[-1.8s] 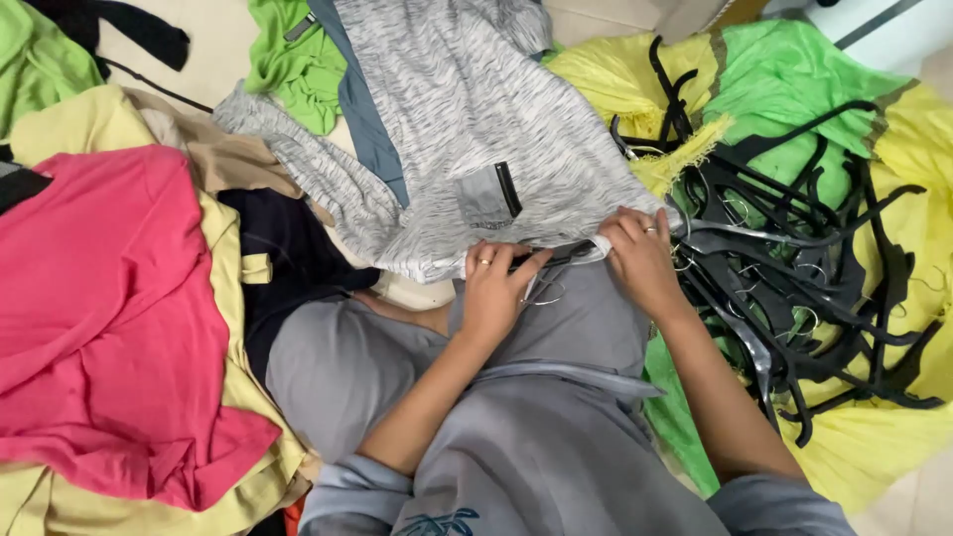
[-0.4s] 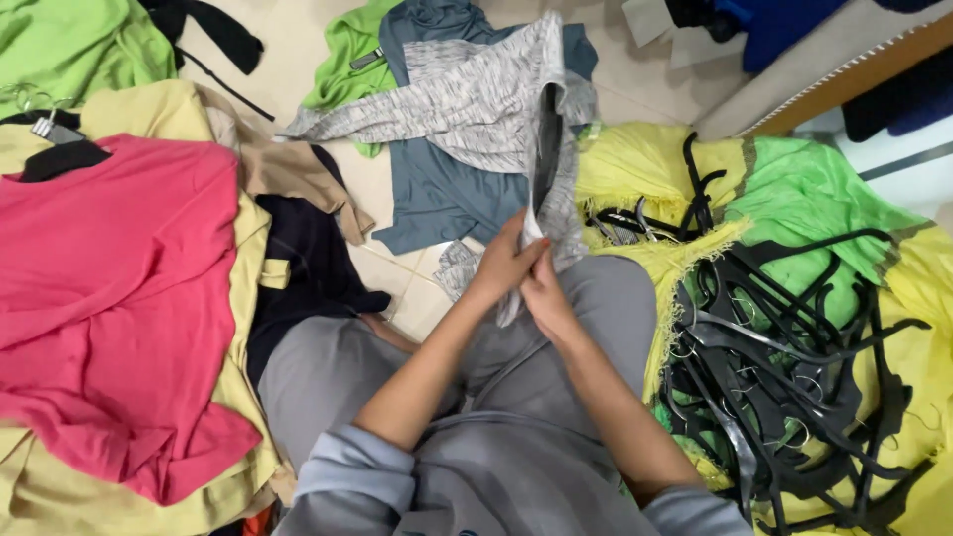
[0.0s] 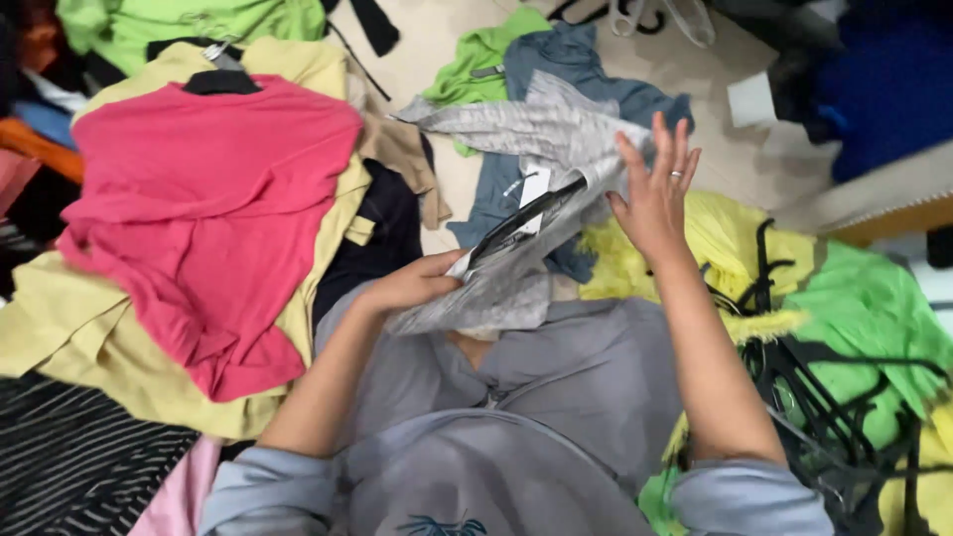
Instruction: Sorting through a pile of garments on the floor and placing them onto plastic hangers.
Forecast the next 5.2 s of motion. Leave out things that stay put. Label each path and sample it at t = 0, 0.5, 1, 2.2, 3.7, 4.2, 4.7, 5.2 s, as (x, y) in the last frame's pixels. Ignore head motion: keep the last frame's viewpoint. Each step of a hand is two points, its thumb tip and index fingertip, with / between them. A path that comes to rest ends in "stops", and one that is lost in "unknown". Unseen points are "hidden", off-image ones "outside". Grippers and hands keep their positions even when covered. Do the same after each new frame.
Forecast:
grey heathered long-sleeve shirt: (521, 208) (334, 237) (262, 195) (195, 162) (215, 243) (200, 229) stops
black hanger with metal hook: (524, 220) (277, 141) (176, 72) (209, 85) stops
slate blue T-shirt: (558, 104) (558, 104) (558, 104) (558, 104) (558, 104) (558, 104) (555, 161) (554, 162)
left hand: (454, 287)/(478, 261) (159, 244)/(149, 214) (51, 114)/outside (119, 229)/(121, 209) (201, 175)/(181, 159) (349, 210)/(342, 179) (478, 290)/(475, 258) (506, 258)/(502, 247)
right hand: (610, 197)/(618, 136) (367, 105)/(341, 95) (388, 196)/(376, 134) (310, 209)/(302, 194) (321, 218)/(299, 194) (525, 274)/(522, 250) (523, 308)/(517, 277) (501, 309)/(500, 298)

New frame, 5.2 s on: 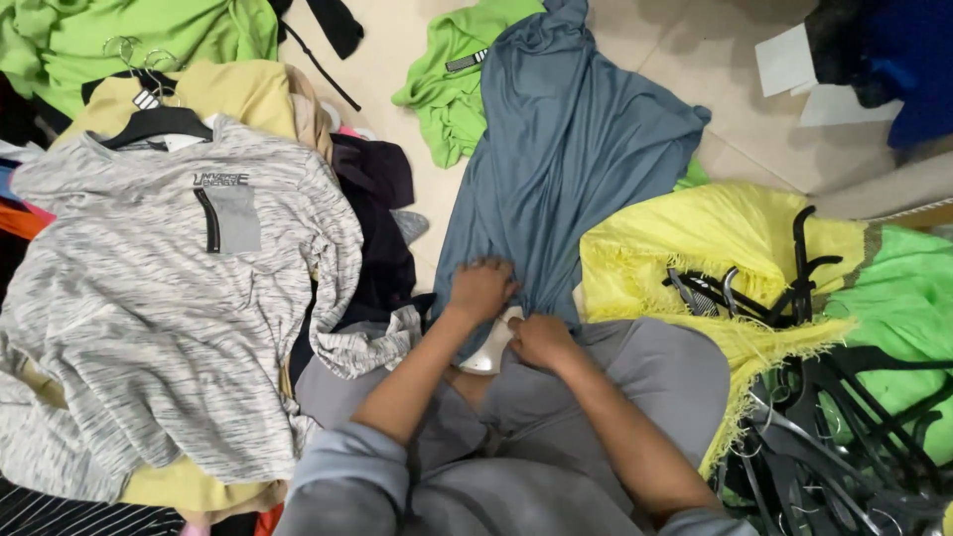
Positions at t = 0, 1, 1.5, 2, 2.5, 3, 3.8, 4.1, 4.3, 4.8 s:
slate blue T-shirt: (558, 164) (574, 179) (571, 176) (658, 283) (635, 317) (628, 322) (617, 323) (618, 321) stops
left hand: (514, 284)/(508, 268) (504, 244)/(484, 199) (518, 342)/(529, 319) (561, 421)/(566, 398) (642, 464)/(644, 429) (661, 481)/(689, 443) outside outside/(760, 511) (677, 467)/(701, 420) (675, 456)/(700, 416)
right hand: (514, 339)/(512, 324) (527, 288)/(522, 274) (519, 269)/(521, 216) (808, 310)/(807, 305) (752, 417)/(757, 387) (736, 427)/(749, 405) (738, 423)/(753, 404) (740, 427)/(752, 406) (731, 421)/(747, 400) (726, 419)/(746, 395)

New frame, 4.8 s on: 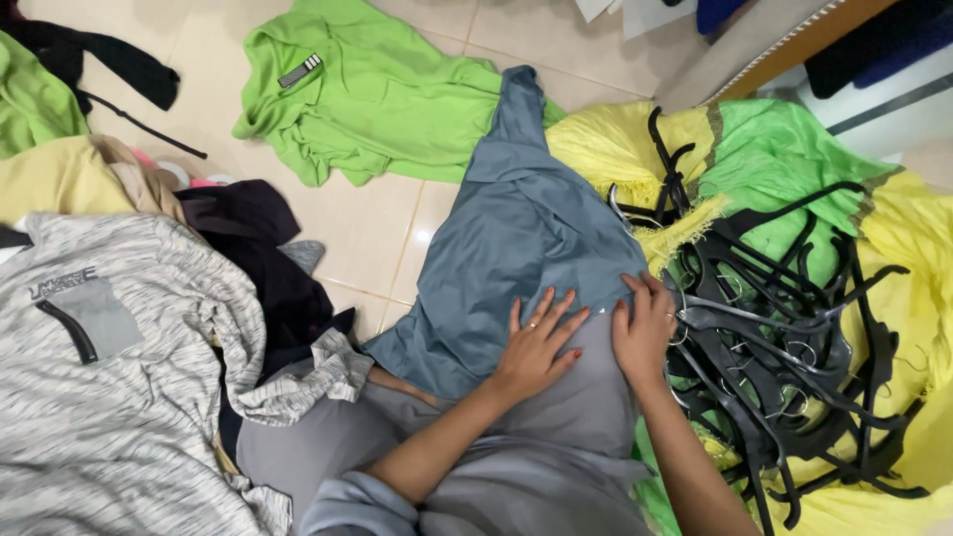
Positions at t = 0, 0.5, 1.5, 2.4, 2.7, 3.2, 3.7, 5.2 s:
slate blue T-shirt: (506, 261) (499, 257) (499, 257) (499, 257) (499, 257) (499, 257) (498, 248) (496, 240)
white plastic hanger: hidden hidden outside (483, 3) (542, 157) (609, 303) (667, 391) (595, 272)
flat black plastic hanger: outside outside outside outside (457, 19) stops
left hand: (579, 351)/(587, 309) (426, 165)/(412, 136) (402, 167)/(382, 141) (395, 174)/(378, 154) (439, 193)/(429, 179) (571, 325)/(568, 274) (539, 345)/(529, 335) (514, 350)/(524, 322)
right hand: (616, 302)/(623, 276) (525, 182)/(521, 143) outside (545, 91)/(553, 65) (591, 262)/(600, 246) (642, 372)/(648, 336) (700, 422)/(691, 418) (605, 266)/(606, 259)

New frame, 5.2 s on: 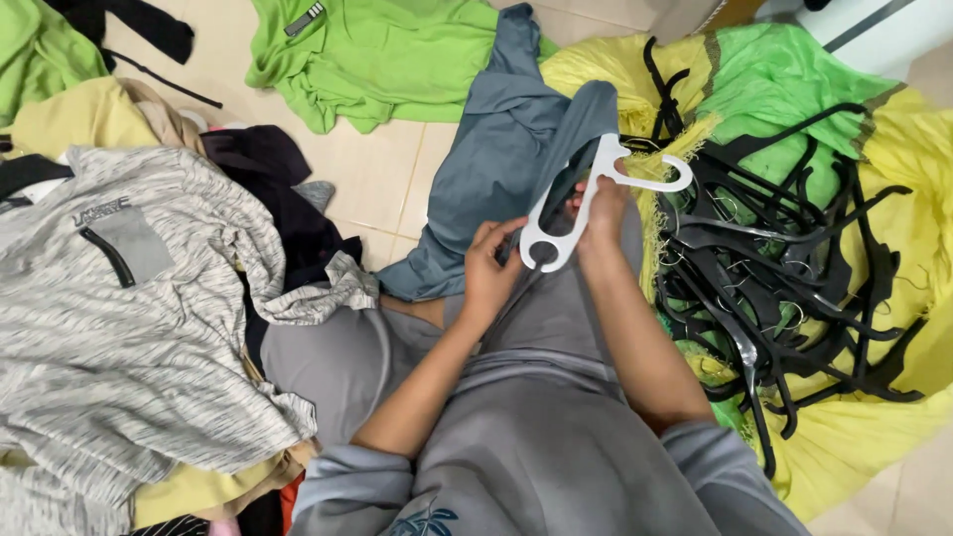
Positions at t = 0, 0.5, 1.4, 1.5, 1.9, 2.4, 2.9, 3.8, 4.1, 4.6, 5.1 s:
slate blue T-shirt: (499, 156) (511, 152) (527, 130) (524, 132) (521, 133) (521, 133) (519, 133) (506, 143) (479, 173) (275, 251) (109, 254)
white plastic hanger: (596, 176) (605, 165) (566, 168) (564, 170) (561, 173) (565, 173) (564, 172) (538, 179) (458, 170) (138, 190) outside
left hand: (517, 249)/(525, 218) (514, 257)/(525, 222) (460, 230)/(459, 198) (465, 230)/(467, 203) (456, 209)/(459, 196) (432, 212)/(433, 211) (424, 232)/(427, 231) (463, 244)/(459, 215) (368, 257)/(369, 242) (40, 340)/outside (122, 308)/(51, 308)
right hand: (606, 177)/(607, 172) (594, 163)/(610, 152) (556, 166)/(581, 151) (553, 167)/(576, 151) (556, 169)/(577, 149) (566, 169)/(587, 154) (569, 167)/(590, 153) (512, 190)/(527, 165) (506, 163)/(488, 118) (175, 121)/(138, 126) (23, 155)/outside

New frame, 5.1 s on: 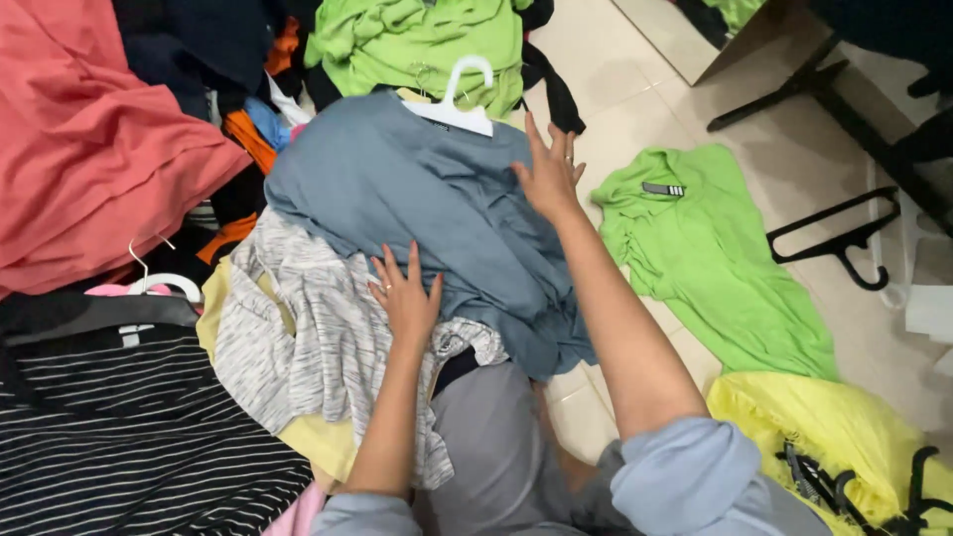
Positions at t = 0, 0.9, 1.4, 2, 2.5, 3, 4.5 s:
slate blue T-shirt: (432, 216) (416, 245) (406, 266) (394, 259) stops
lime green polo shirt: (712, 253) (712, 253) (712, 253) (712, 253) (737, 250) (678, 279) (644, 381)
left hand: (442, 281)/(416, 245) (261, 267)/(265, 231) (385, 309)/(371, 280) (571, 329)/(577, 301) (592, 358)/(599, 337) (623, 351)/(626, 315) (636, 335)/(625, 331)
right hand: (516, 166)/(528, 119) (435, 394)/(422, 365) (446, 390)/(437, 359) (697, 382)/(725, 351) (718, 365)/(739, 330) (605, 361)/(609, 358) (675, 366)/(675, 362)

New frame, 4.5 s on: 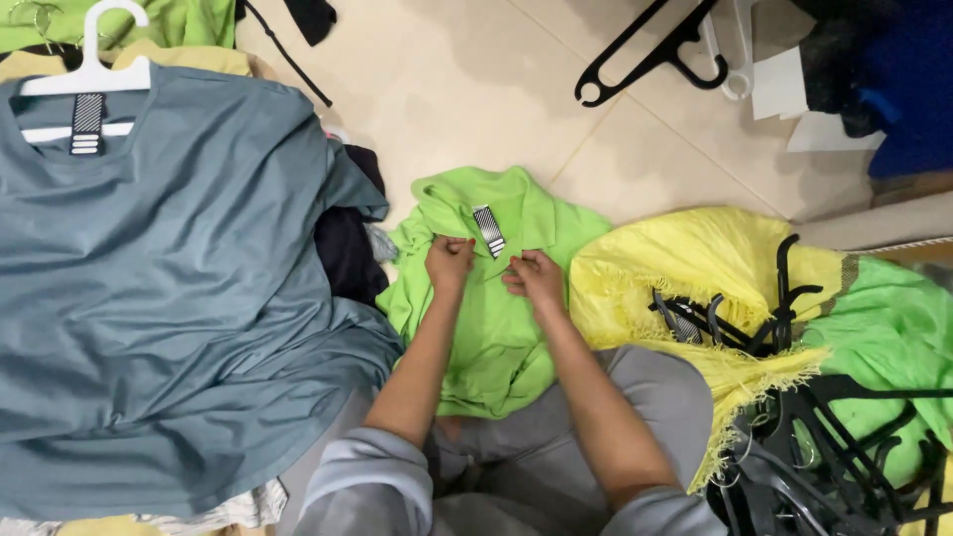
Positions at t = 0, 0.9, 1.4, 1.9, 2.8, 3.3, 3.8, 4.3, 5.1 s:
left hand: (472, 244)/(463, 244) (493, 246)/(489, 236) (506, 258)/(505, 242) (510, 261)/(512, 247) (506, 259)/(513, 244) (506, 260)/(512, 247) (520, 261)/(512, 248) (505, 257)/(504, 244) (513, 263)/(525, 249)

